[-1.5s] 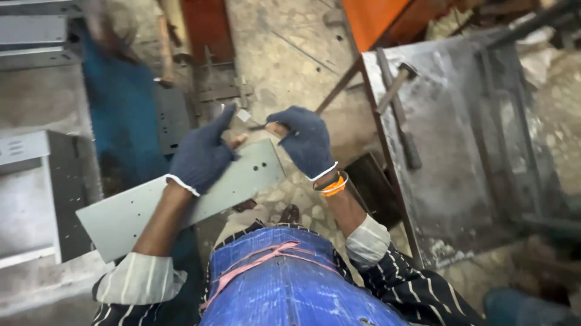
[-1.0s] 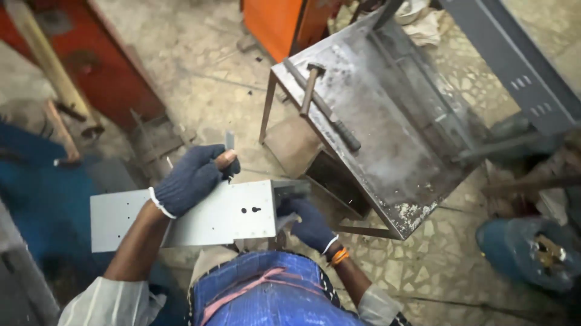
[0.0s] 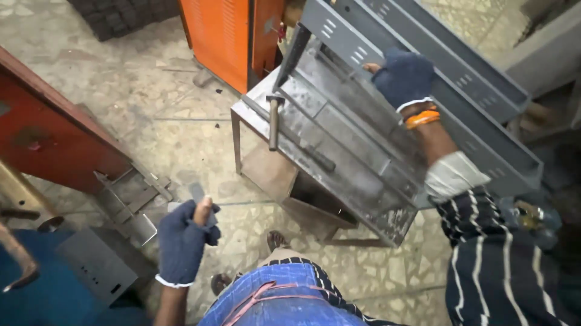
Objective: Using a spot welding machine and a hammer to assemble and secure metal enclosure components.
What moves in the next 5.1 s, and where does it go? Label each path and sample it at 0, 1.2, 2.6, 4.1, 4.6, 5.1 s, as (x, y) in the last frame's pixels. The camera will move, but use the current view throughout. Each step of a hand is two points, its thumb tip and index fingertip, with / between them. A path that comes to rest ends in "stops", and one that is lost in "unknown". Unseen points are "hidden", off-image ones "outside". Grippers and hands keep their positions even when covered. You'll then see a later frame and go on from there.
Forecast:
grey louvered metal enclosure frame: (404, 127) (370, 60) hidden hidden hidden hidden
small flat metal strip: (200, 199) hidden hidden (142, 314) (120, 307) (68, 293)
left hand: (207, 200)/(215, 214) (128, 273)/(126, 271) (176, 232)/(173, 233) (129, 302)/(152, 294) (120, 308)/(143, 309) (19, 321)/(10, 304)
right hand: (361, 66)/(389, 66) (281, 86)/(285, 66) (179, 222)/(167, 217) (89, 243)/(82, 247) (80, 301)/(30, 240) (96, 296)/(31, 252)

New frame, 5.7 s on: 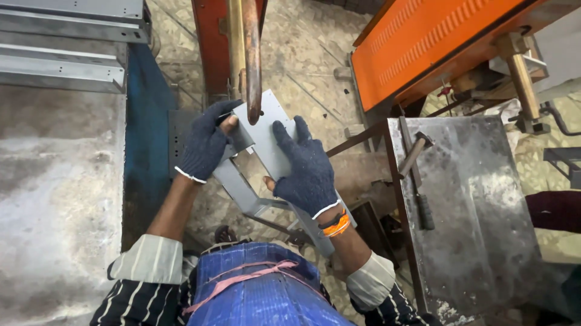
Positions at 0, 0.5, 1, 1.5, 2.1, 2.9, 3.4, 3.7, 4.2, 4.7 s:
grey louvered metal enclosure frame: (277, 168) (274, 168) (273, 168) (271, 168) (269, 165) (266, 156) (267, 159) (266, 163) stops
left hand: (235, 120)/(237, 106) (249, 123)/(238, 102) (247, 119)/(238, 104) (247, 118)/(241, 103) (247, 114)/(211, 74) (243, 104)/(225, 74) (224, 108)/(230, 90) (225, 111)/(232, 93) (222, 110)/(226, 100) (221, 108)/(227, 98)
right hand: (268, 183)/(275, 123) (266, 184)/(275, 124) (263, 183)/(274, 125) (263, 181)/(276, 124) (264, 179)/(274, 120) (259, 169)/(265, 111) (260, 173)/(263, 114) (261, 176)/(263, 117) (262, 176)/(259, 117) (261, 179)/(261, 122)

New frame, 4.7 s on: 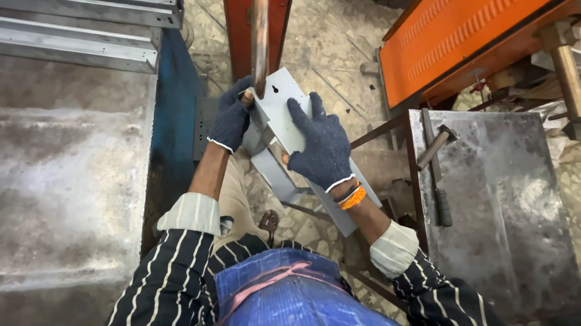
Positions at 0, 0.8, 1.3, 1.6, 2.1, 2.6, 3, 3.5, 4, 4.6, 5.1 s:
grey louvered metal enclosure frame: (294, 147) (293, 153) (295, 152) (294, 154) (295, 152) (294, 153) (296, 154) (294, 149) (304, 142) (317, 138) (310, 140)
left hand: (251, 91)/(257, 82) (255, 93)/(262, 88) (259, 123)/(254, 86) (281, 133)/(253, 85) (269, 105)/(254, 86) (265, 110)/(253, 89) (274, 116)/(255, 92) (278, 103)/(253, 80) (280, 123)/(255, 81) (283, 130)/(251, 106) (282, 126)/(251, 98)
right hand: (287, 159)/(290, 101) (285, 163)/(290, 106) (285, 165)/(291, 107) (289, 166)/(291, 108) (283, 159)/(292, 106) (283, 161)/(290, 106) (285, 164)/(292, 108) (280, 155)/(285, 99) (294, 155)/(294, 102) (310, 155)/(293, 107) (304, 157)/(293, 110)

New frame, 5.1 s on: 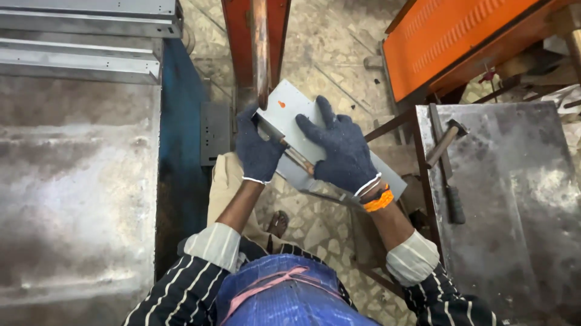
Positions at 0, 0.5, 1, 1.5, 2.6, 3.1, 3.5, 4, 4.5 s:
grey louvered metal enclosure frame: (316, 149) (309, 161) (316, 170) (348, 201) (309, 179) (280, 187) (302, 191) (326, 197) (253, 186)
small flat metal strip: hidden hidden hidden hidden (238, 124) (325, 162) (342, 158) (322, 155) (332, 150)
left hand: (286, 135)/(254, 109) (289, 139)/(267, 103) (303, 154)/(279, 110) (296, 166)/(305, 148) (236, 139)/(238, 145) (314, 177)/(314, 162) (323, 179)/(326, 166) (311, 167)/(306, 169) (317, 169)/(318, 162)
right hand: (310, 168)/(296, 121) (298, 174)/(312, 117) (294, 172)/(342, 113) (330, 199)/(370, 146) (390, 204)/(418, 121) (318, 190)/(319, 169) (320, 187)/(328, 178) (336, 204)/(348, 189) (309, 200)/(302, 185)

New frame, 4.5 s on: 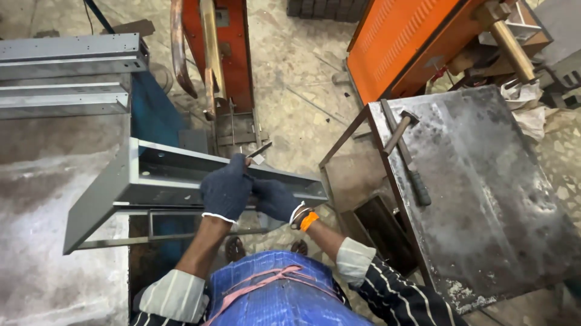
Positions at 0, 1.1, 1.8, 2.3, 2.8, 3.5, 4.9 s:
grey louvered metal enclosure frame: (186, 195) (228, 210) (186, 216) (171, 187) (168, 181) (166, 190) (173, 184)
small flat metal strip: (259, 151) (213, 155) (163, 149) (165, 105) (154, 98) (186, 167) (209, 134)
left hand: (247, 171)/(246, 164) (209, 166)/(209, 177) (151, 160)/(159, 175) (153, 110)/(165, 124) (145, 109)/(157, 120) (171, 170)/(178, 164) (176, 141)/(166, 119)
right hand: (251, 204)/(243, 190) (270, 205)/(274, 194) (220, 184)/(227, 154) (198, 167)/(226, 106) (197, 160)/(214, 107) (190, 173)/(204, 145) (213, 107)/(203, 103)

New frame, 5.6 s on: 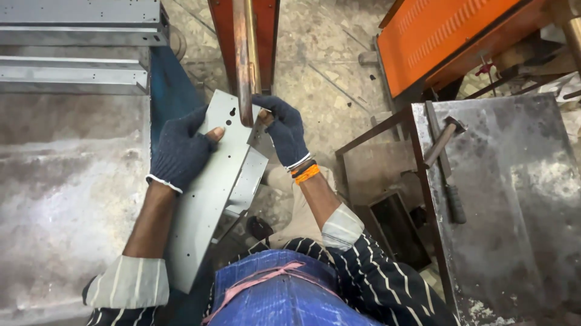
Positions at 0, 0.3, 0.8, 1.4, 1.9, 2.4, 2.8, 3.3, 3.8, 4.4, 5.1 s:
grey louvered metal enclosure frame: (211, 186) (210, 185) (209, 189) (209, 198) (208, 198) (213, 189) (210, 187) (211, 190) (213, 180) (213, 185) (217, 186)
left hand: (222, 128)/(217, 108) (223, 131)/(212, 109) (221, 135)/(211, 112) (222, 145)/(214, 119) (220, 145)/(212, 120) (222, 137)/(214, 114) (218, 132)/(214, 117) (220, 134)/(209, 117) (221, 126)/(216, 116) (222, 126)/(215, 112) (226, 127)/(221, 110)
right hand: (262, 110)/(254, 100) (260, 111)/(254, 99) (259, 113)/(253, 103) (236, 169)/(252, 118) (237, 152)/(257, 117) (241, 146)/(258, 108) (242, 147)/(254, 104) (243, 144)/(257, 107) (245, 137)/(257, 99) (244, 141)/(259, 103) (245, 138)/(263, 103)

